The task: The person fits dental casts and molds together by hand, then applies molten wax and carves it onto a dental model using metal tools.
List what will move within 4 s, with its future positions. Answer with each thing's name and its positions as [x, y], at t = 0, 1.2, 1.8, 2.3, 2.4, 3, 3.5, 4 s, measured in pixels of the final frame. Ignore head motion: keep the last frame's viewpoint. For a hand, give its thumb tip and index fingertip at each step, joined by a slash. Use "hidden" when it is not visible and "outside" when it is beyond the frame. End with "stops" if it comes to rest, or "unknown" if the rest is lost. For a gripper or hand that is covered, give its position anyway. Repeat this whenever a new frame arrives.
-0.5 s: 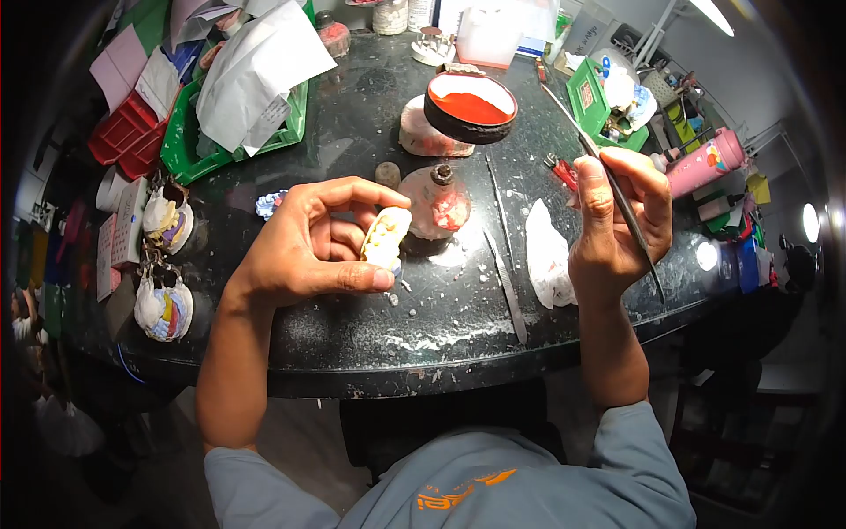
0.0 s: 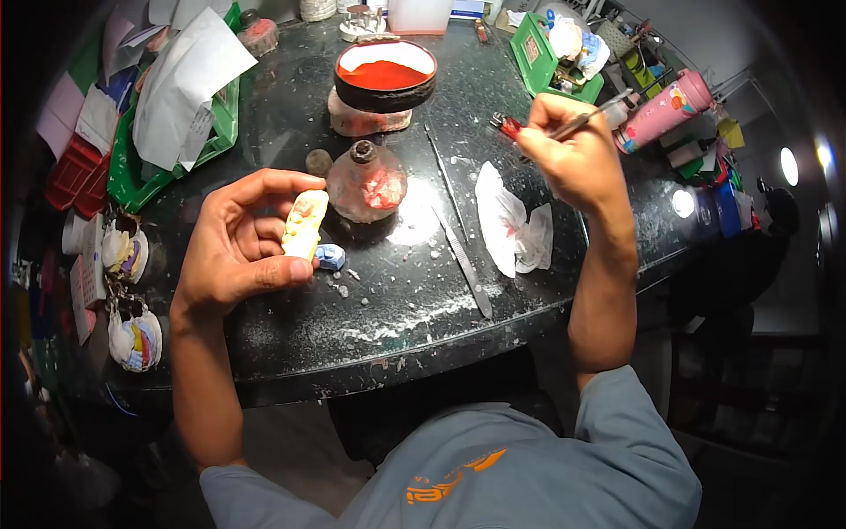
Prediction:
yellow dental cast: [304, 225] [424, 281] [467, 248] [454, 242] [455, 243] [465, 247] [466, 249] [456, 230]
metal wax knife with dark handle: [571, 127] [546, 126] [536, 137] [538, 138] [536, 139] [524, 141] [559, 132] [571, 128]
crumpled white tissue: [512, 225] [512, 225] [512, 225] [509, 228] [510, 230] [513, 230] [530, 247] [537, 246]
left hand: [309, 269]/[316, 182] [447, 325]/[468, 272] [475, 263]/[489, 207] [470, 254]/[475, 204] [470, 254]/[470, 208] [473, 261]/[483, 208] [481, 261]/[484, 222] [496, 252]/[495, 243]
right hand: [521, 134]/[542, 147] [512, 141]/[529, 153] [510, 156]/[518, 169] [511, 155]/[518, 168] [510, 156]/[518, 169] [502, 159]/[508, 172] [531, 144]/[542, 156] [540, 132]/[546, 143]

